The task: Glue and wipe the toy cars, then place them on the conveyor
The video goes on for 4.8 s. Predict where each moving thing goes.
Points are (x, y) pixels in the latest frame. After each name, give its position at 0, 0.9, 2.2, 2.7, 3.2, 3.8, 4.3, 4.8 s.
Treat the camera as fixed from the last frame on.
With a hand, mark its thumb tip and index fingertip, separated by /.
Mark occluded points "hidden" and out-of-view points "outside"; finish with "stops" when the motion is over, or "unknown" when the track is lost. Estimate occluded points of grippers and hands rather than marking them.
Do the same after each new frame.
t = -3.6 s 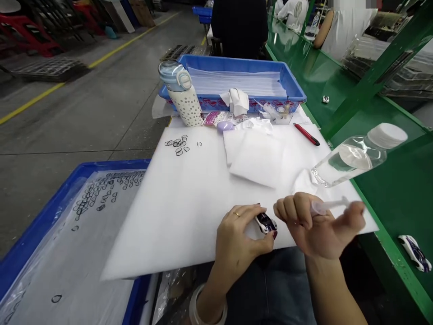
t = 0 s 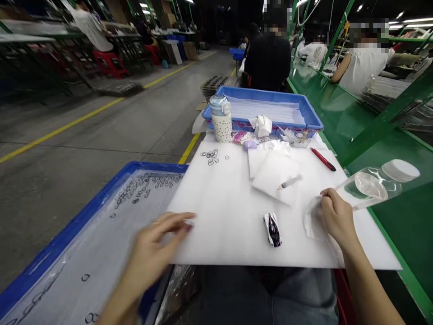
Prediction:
white wiping cloth: (315, 219) (355, 241) (374, 193) (432, 164) (376, 233) (303, 243) (288, 238) (287, 239)
clear plastic bottle with white cap: (373, 185) (373, 185) (430, 197) (385, 184) (354, 184) stops
left hand: (200, 227)/(204, 224) (248, 236)/(252, 244) unknown
right hand: (325, 199)/(320, 203) (394, 232)/(383, 234) outside/(404, 182) outside/(432, 166) (345, 229)/(344, 235) (311, 244)/(305, 243) (284, 232)/(282, 231) (282, 231)/(279, 231)

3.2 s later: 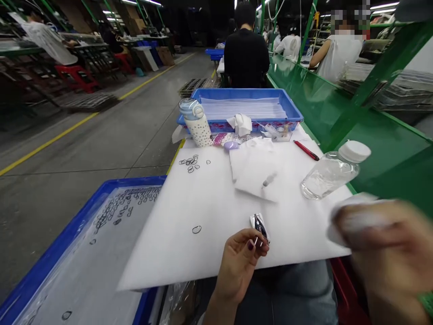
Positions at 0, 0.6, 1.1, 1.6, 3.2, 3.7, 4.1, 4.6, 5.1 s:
white and black toy car: (258, 227) (258, 227) (258, 227) (258, 229) (258, 228) (427, 247) (430, 255) outside outside
white and black toy car: (380, 135) (380, 135) (380, 135) (380, 135) (380, 135) (380, 135) (373, 169) (255, 235) (264, 243)
clear glue syringe: (269, 181) (269, 181) (269, 181) (269, 181) (269, 181) (269, 181) (269, 181) (269, 181) (294, 186)
white wiping cloth: (355, 217) (291, 238) (279, 234) (278, 234) (318, 216) stops
left hand: (256, 241)/(260, 237) (261, 244)/(262, 240) (259, 236)/(261, 228) (254, 236)/(256, 230) (247, 234)/(247, 219) unknown
right hand: (318, 221)/(320, 226) (292, 239)/(286, 240) (270, 229)/(268, 229) (269, 229)/(266, 229) (256, 237)/(256, 218) (422, 238)/outside (361, 154)/(388, 161) (264, 228)/(257, 224) (272, 192)/(266, 186)

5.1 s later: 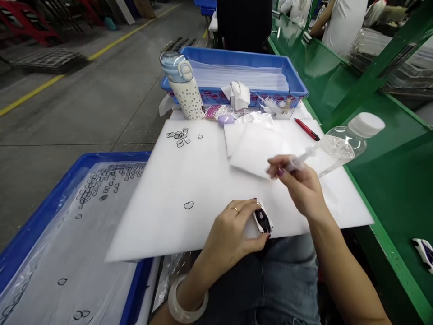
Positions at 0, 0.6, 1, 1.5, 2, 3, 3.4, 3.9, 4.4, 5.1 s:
clear glue syringe: (296, 162) (304, 195) (305, 198) (302, 203) (275, 156) stops
white wiping cloth: (313, 196) (313, 196) (313, 196) (313, 196) (313, 196) (313, 196) (313, 196) (301, 184) (298, 209) (345, 206)
left hand: (259, 228)/(262, 206) (261, 220)/(259, 202) (261, 220)/(259, 202) (261, 218)/(260, 203) (263, 220)/(259, 203) (264, 223)/(259, 206) (265, 225)/(260, 209) (251, 228)/(255, 214) (188, 203)/(190, 199) (193, 204)/(196, 202)
right hand: (273, 167)/(266, 162) (339, 179)/(299, 210) (336, 183)/(298, 213) (335, 191)/(297, 223) (288, 179)/(274, 177) (330, 221)/(334, 256) unknown

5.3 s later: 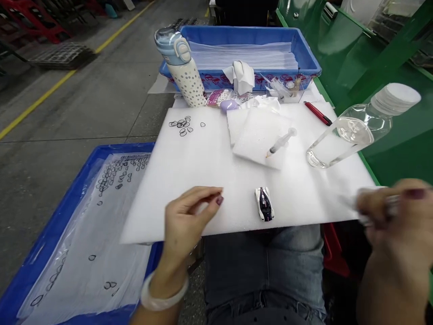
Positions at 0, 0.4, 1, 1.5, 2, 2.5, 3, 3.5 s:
white wiping cloth: (336, 200) (272, 205) (292, 200) (277, 202) (277, 204) (313, 185) stops
small black-rimmed car window piece: (206, 194) (222, 198) (250, 206) hidden hidden hidden hidden hidden
left hand: (221, 196)/(221, 190) (252, 207)/(256, 202) (255, 209)/(255, 202) (264, 210)/(264, 201) (258, 208)/(263, 196) (259, 209)/(263, 190) (255, 208)/(258, 191) (255, 207)/(260, 193)

